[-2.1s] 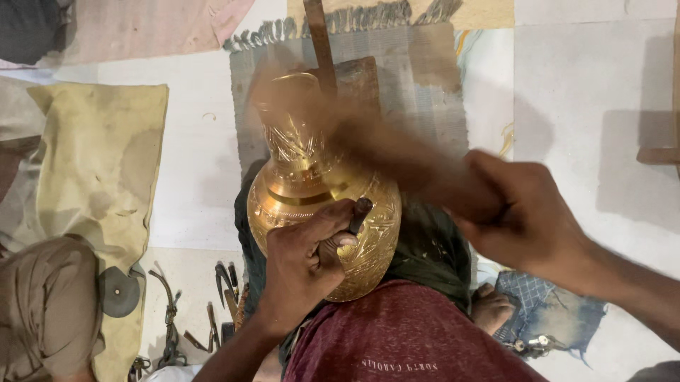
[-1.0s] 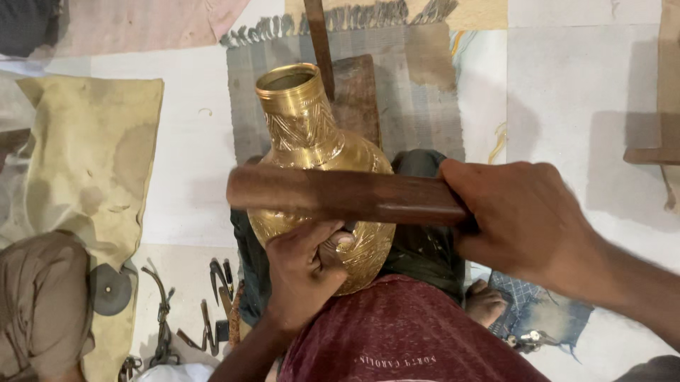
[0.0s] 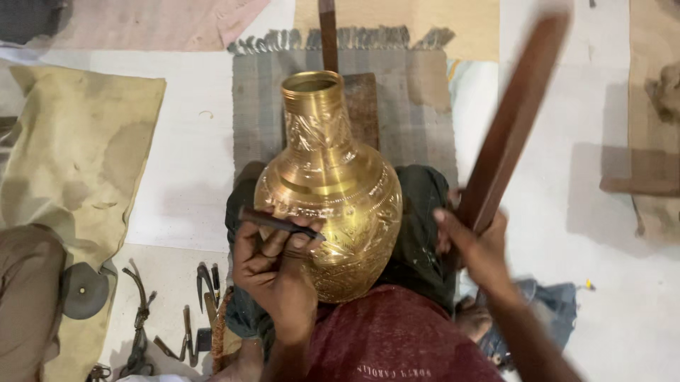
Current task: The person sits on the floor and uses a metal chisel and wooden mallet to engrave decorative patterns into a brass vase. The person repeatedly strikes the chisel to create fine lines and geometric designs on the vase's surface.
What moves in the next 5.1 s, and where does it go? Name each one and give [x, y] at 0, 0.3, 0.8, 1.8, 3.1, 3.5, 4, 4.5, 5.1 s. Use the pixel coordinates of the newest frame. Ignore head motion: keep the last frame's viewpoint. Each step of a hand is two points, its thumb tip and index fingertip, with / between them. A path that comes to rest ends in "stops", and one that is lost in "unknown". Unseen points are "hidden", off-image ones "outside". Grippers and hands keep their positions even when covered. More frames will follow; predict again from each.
engraved brass vase: [326, 193] [328, 194] [329, 191] [329, 188] [328, 188] [324, 186] [324, 180] stops
metal chisel: [282, 224] [306, 223] hidden hidden hidden hidden hidden hidden hidden
wooden mallet stick: [507, 133] [476, 216] [285, 190] [232, 210] [241, 209] [202, 208] [211, 219] [291, 221] [209, 207]
left hand: [300, 229]/[282, 213] [316, 226]/[288, 204] [320, 223]/[298, 203] [325, 226]/[301, 213] [327, 236]/[302, 214] [324, 242]/[310, 226] [323, 235]/[315, 223] [327, 240]/[311, 222] [334, 243]/[318, 226]
right hand: [435, 221]/[446, 208] [441, 273]/[451, 260] [446, 253]/[408, 201] [398, 221]/[351, 179] [402, 196]/[375, 173] [400, 205]/[359, 173] [405, 200]/[359, 179] [395, 201]/[353, 161] [407, 212]/[365, 181]

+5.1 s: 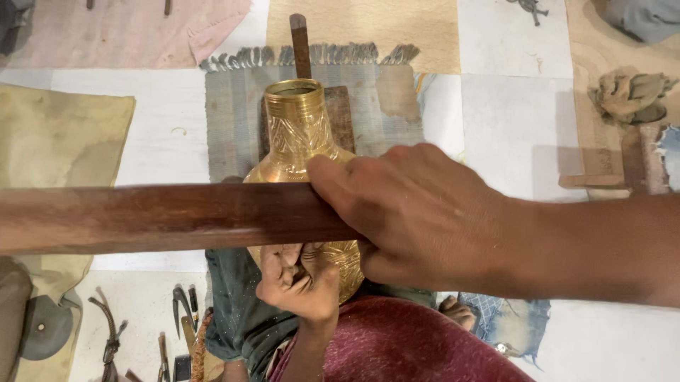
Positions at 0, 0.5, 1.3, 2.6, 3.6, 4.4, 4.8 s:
engraved brass vase: [303, 186] [304, 192] [303, 193] [309, 186] [305, 201] [308, 204] [308, 187]
metal chisel: hidden hidden hidden hidden [327, 230] [270, 228] [406, 226]
wooden mallet stick: [186, 218] [263, 232] [239, 236] [218, 203] [369, 183] [339, 168] [449, 265]
left hand: [316, 251]/[299, 235] [318, 252]/[303, 242] [318, 252]/[304, 243] [315, 251]/[315, 236] [322, 236]/[319, 217] [294, 231]/[275, 212] [368, 236]/[408, 214]
right hand: [386, 212]/[344, 185] [383, 213]/[350, 191] [401, 223]/[362, 200] [432, 235]/[408, 211] [414, 262]/[416, 224] [412, 245]/[409, 221] [382, 277]/[393, 269]

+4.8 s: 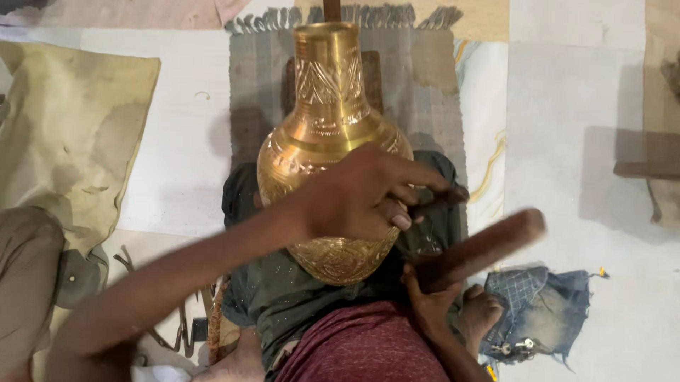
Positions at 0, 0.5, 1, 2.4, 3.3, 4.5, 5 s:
engraved brass vase: [333, 154] [331, 169] stops
metal chisel: [438, 202] [417, 241] [416, 248] [405, 242] [402, 244] stops
wooden mallet stick: [478, 250] [479, 268] [503, 316] [508, 304] [439, 270] [483, 280] [517, 315]
left hand: [394, 210]/[441, 188] [394, 213]/[424, 231] [392, 221]/[425, 239] [375, 215]/[401, 235] [370, 216]/[385, 232] [365, 212]/[385, 235] [364, 214]/[372, 236]
right hand: [404, 258]/[417, 251] [403, 255]/[415, 253] [407, 255]/[417, 250] [397, 242]/[410, 244] [391, 241]/[408, 237] [398, 241]/[415, 240] [399, 240]/[417, 239]

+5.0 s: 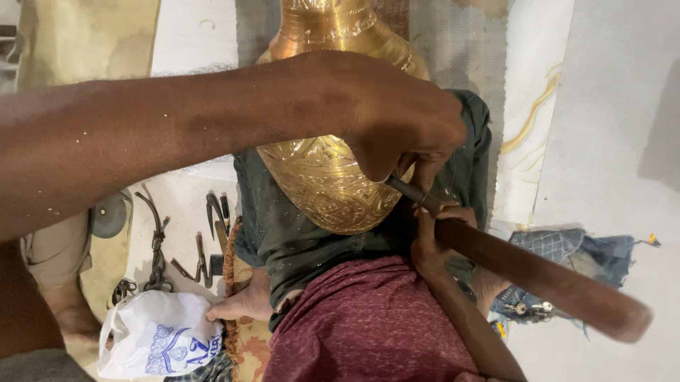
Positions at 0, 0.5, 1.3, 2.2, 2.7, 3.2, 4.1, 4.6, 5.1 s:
wooden mallet stick: [540, 278] [462, 215] [521, 269] [547, 275] [545, 298] [541, 296] [546, 292] [527, 294] [527, 289]
left hand: [374, 159]/[381, 184] [377, 156]/[379, 176] [375, 153]/[402, 187] [377, 157]/[392, 181] [372, 155]/[360, 161] [371, 155]/[359, 161] [368, 156]/[356, 163] [365, 150]/[360, 145] [368, 153]/[365, 166]
right hand: [416, 191]/[435, 190] [413, 194]/[430, 186] [418, 191]/[438, 189] [428, 194]/[442, 196] [440, 187]/[454, 195] [442, 190]/[456, 194] [455, 196]/[470, 202] [454, 201]/[465, 204] [453, 205]/[458, 206]

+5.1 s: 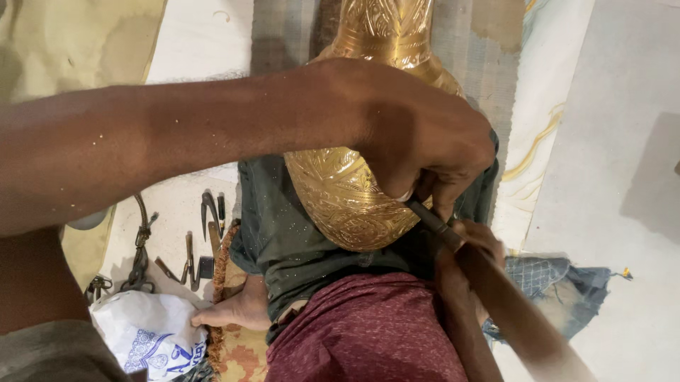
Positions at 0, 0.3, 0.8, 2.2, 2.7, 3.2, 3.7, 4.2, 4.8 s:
metal chisel: [433, 223] [433, 219] [435, 221] [446, 220] [441, 225] [393, 107] [419, 122] [428, 123] [440, 120]
wooden mallet stick: [518, 313] [475, 255] [498, 262] [535, 283] [553, 319] [525, 222] [500, 157] [543, 130] [614, 74]
left hand: [394, 174]/[393, 188] [395, 177]/[389, 179] [410, 192]/[394, 191] [409, 184]/[397, 187] [414, 186]/[407, 199] [371, 136]/[394, 85] [379, 143]/[413, 113] [400, 146]/[430, 107] [403, 147]/[434, 113]
right hand: [452, 225]/[457, 227] [449, 228]/[453, 232] [462, 235]/[477, 237] [469, 243]/[487, 247] [459, 239]/[469, 246] [440, 252]/[455, 249] [488, 260]/[505, 218] [581, 232]/[601, 189] [562, 200]/[578, 172]

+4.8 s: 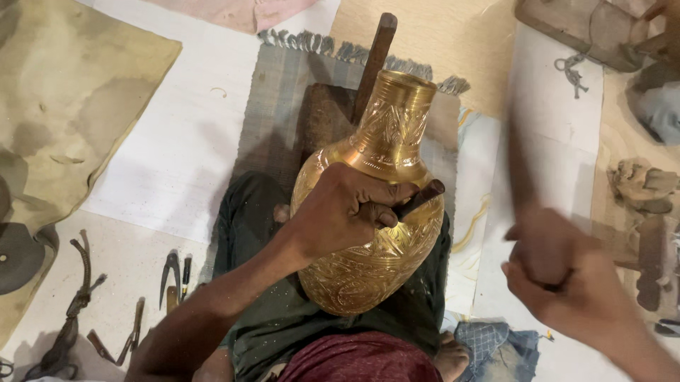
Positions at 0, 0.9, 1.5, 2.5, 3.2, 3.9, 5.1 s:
metal chisel: [418, 201] [411, 201] [417, 208] [419, 214] [417, 218] [412, 223] [406, 231]
wooden mallet stick: [528, 180] [458, 180] [568, 129] [491, 160] [588, 144] [464, 208] [610, 170]
left hand: [387, 220]/[413, 195] [387, 222]/[415, 191] [383, 226]/[415, 199] [396, 236]/[415, 202] [389, 240]/[412, 207] [368, 231]/[405, 213] [360, 236]/[400, 220]

